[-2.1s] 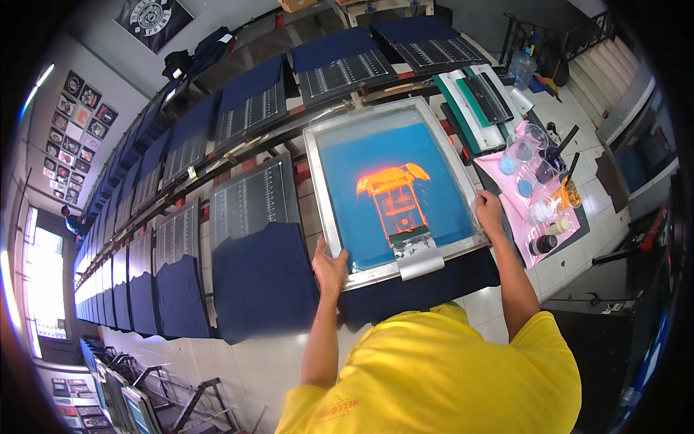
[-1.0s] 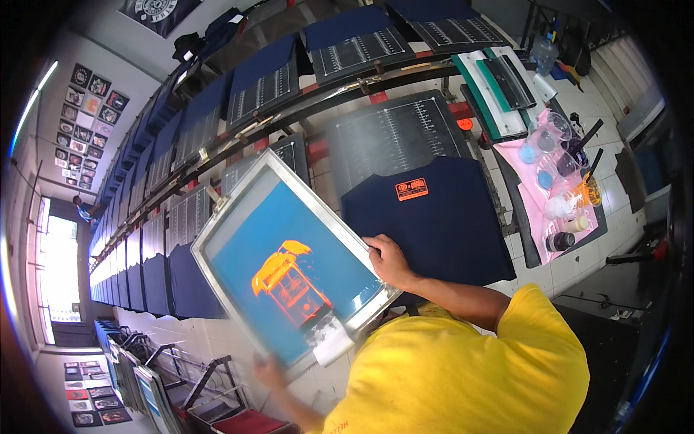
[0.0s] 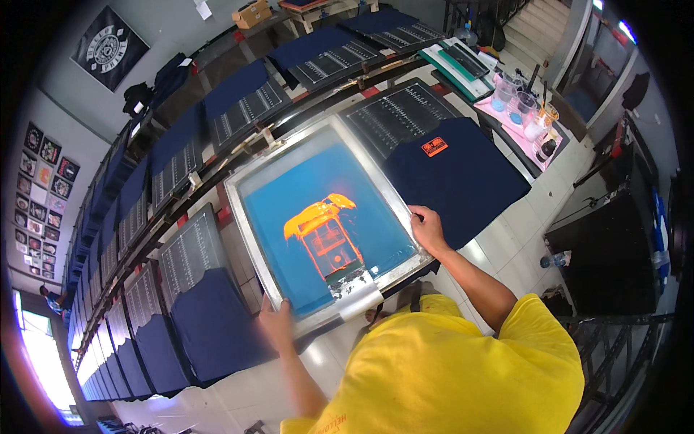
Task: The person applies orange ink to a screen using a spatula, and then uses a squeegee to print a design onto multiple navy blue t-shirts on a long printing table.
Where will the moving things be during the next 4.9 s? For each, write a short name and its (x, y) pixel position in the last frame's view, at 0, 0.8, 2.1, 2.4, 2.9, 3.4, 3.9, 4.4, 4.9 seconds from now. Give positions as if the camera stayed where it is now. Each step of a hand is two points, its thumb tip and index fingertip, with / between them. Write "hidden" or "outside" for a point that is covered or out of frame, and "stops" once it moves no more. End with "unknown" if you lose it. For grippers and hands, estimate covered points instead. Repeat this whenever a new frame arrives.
aluminium screen printing frame with blue mesh: (323, 222) (309, 212) (298, 211) (296, 211) stops
small metal-handled squeegee: (355, 292) (344, 274) (332, 272) (330, 273) (332, 272) (322, 272) (319, 254) (291, 204) (302, 226)
left hand: (284, 303)/(273, 292) (277, 286)/(265, 279) (269, 281)/(258, 276) (268, 283)/(259, 275) (271, 282)/(261, 274) (273, 312)/(272, 312) (324, 285)/(341, 283) (328, 284)/(341, 291) (329, 286)/(342, 293)
right hand: (413, 214)/(408, 207) (396, 199)/(392, 194) (382, 198)/(378, 192) (381, 199)/(378, 193) (380, 198)/(378, 193) (350, 284)/(332, 267) (336, 253)/(324, 245) (306, 206)/(297, 198) (319, 226)/(307, 218)

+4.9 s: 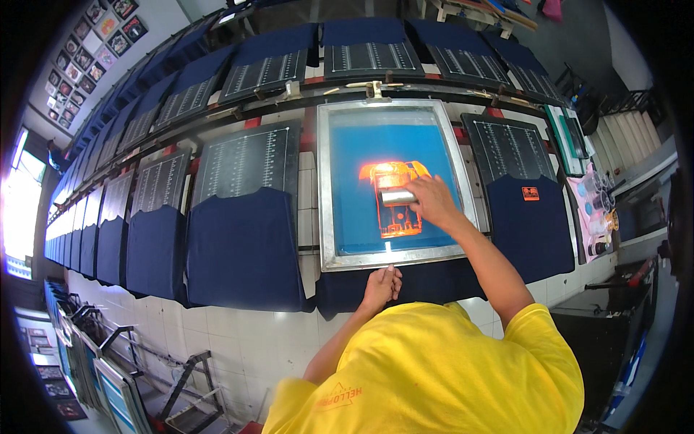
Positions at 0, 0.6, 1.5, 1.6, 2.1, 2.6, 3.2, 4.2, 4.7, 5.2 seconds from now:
small metal-handled squeegee: (398, 196) (402, 238) (400, 242) (399, 241) (395, 202) (402, 242) (393, 183) (400, 248) (403, 250) (395, 251)
left hand: (391, 265)/(399, 277) (388, 265)/(394, 275) (384, 258)/(386, 239) (387, 257)/(392, 239) (375, 213)/(384, 198) (385, 257)/(394, 239) (377, 181)/(383, 176) (384, 271)/(392, 255) (334, 236)/(320, 217) (331, 231)/(310, 214)
right hand: (413, 205)/(408, 191) (417, 249)/(414, 234) (416, 252)/(409, 238) (416, 251)/(409, 238) (406, 205)/(404, 198) (416, 246)/(412, 236) (406, 186)/(405, 180) (403, 274)/(408, 248) (445, 240)/(451, 229) (459, 213)/(467, 209)

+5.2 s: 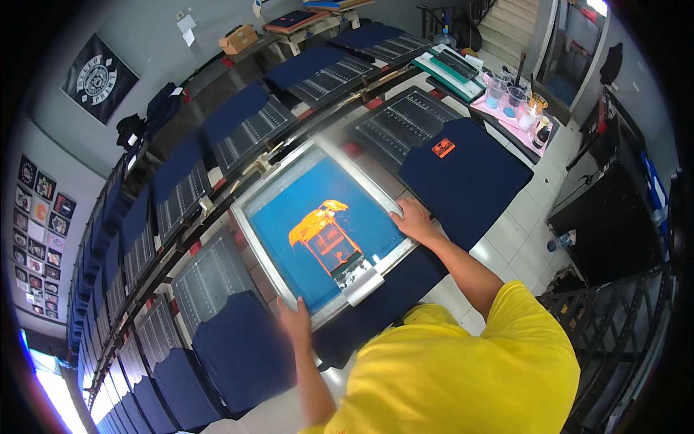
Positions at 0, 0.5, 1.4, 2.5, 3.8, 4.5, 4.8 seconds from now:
aluminium screen printing frame with blue mesh: (323, 228) (324, 227) (296, 258) (252, 361) (224, 312) stops
small metal-handled squeegee: (359, 281) (359, 284) (337, 324) (312, 405) (260, 360) stops
left hand: (300, 299)/(277, 295) (295, 298)/(275, 295) (273, 344)/(258, 335) outside/(260, 432) (216, 363)/(208, 355) (214, 358)/(209, 350) (214, 357)/(208, 349)
right hand: (392, 213)/(398, 204) (385, 213)/(392, 203) (361, 240)/(364, 228) (302, 320)/(292, 314) (293, 295)/(290, 286) stops

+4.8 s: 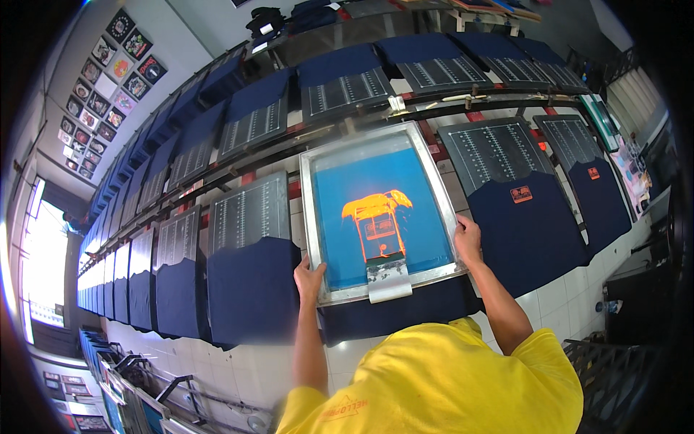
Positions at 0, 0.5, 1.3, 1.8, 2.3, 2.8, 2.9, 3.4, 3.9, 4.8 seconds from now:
small metal-handled squeegee: (388, 279) (388, 279) (386, 275) (385, 220) (374, 205) (385, 264) (387, 266) (390, 280) stops
left hand: (322, 264)/(316, 253) (324, 266)/(318, 256) (364, 303)/(377, 305) (382, 290)/(395, 298) (382, 293)/(392, 303) (383, 294)/(391, 304) (382, 293)/(389, 303) (382, 303)/(389, 306) (325, 274)/(308, 264) (328, 274)/(310, 263)
right hand: (459, 224)/(456, 215) (458, 224)/(455, 216) (409, 291)/(393, 277) (397, 228)/(392, 212) (390, 209)/(382, 199) (405, 271)/(393, 258) (406, 274)/(394, 261) (403, 300)/(398, 279) (460, 226)/(462, 220) (459, 221)/(459, 215)

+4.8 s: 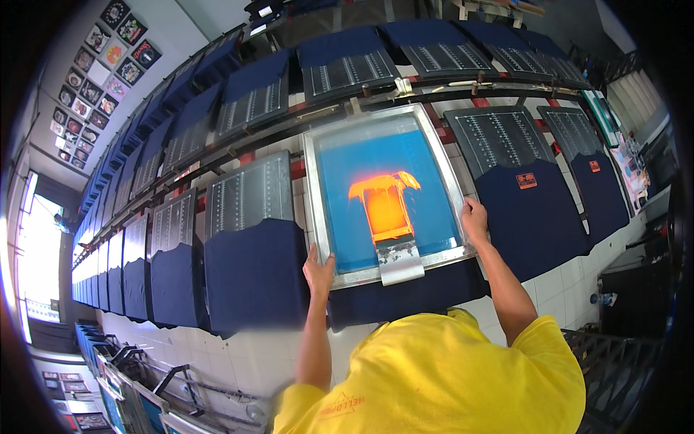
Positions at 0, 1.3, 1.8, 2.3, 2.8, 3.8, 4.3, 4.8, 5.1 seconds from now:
small metal-handled squeegee: (399, 261) (394, 258) (398, 260) (388, 215) (390, 226) (398, 261) stops
left hand: (332, 255)/(313, 245) (380, 273)/(385, 258) (385, 274)/(388, 257) (372, 223)/(375, 210) (377, 236)/(378, 224) (390, 281)/(391, 266) (352, 261)/(340, 243) (333, 249)/(309, 237) (329, 249)/(308, 233)
right hand: (465, 203)/(464, 198) (416, 269)/(405, 254) (412, 259)/(406, 253) (403, 218)/(395, 208) (403, 226)/(399, 219) (412, 275)/(406, 257) (428, 251)/(433, 236) (454, 214)/(464, 207) (450, 214)/(462, 207)

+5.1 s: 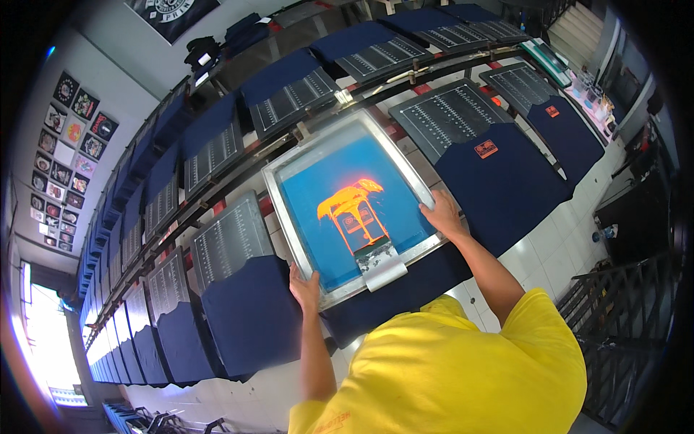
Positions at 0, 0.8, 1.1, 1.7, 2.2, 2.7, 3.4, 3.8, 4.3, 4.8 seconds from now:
aluminium screen printing frame with blue mesh: (350, 206) (291, 270) (270, 317) (245, 313) (242, 294) (242, 287) (238, 282) (239, 275) stops
small metal-handled squeegee: (381, 265) (329, 343) (323, 377) (287, 369) (268, 354) (264, 347) (267, 341) (267, 328) (265, 321) (267, 321)
left hand: (315, 272)/(292, 263) (271, 361)/(255, 351) (276, 403)/(262, 403) (246, 385)/(232, 378) (222, 351)/(212, 339) (219, 341)/(210, 329) (221, 334)/(211, 322) (221, 325)/(213, 313) stops
right hand: (421, 205)/(431, 195) (361, 265)/(363, 243) (332, 301)/(328, 277) (305, 305)/(304, 282) (301, 306)/(309, 286) (299, 298)/(308, 278) (303, 295)/(312, 276) (302, 283)/(312, 264) (302, 276)/(312, 259) (305, 274)/(310, 260)

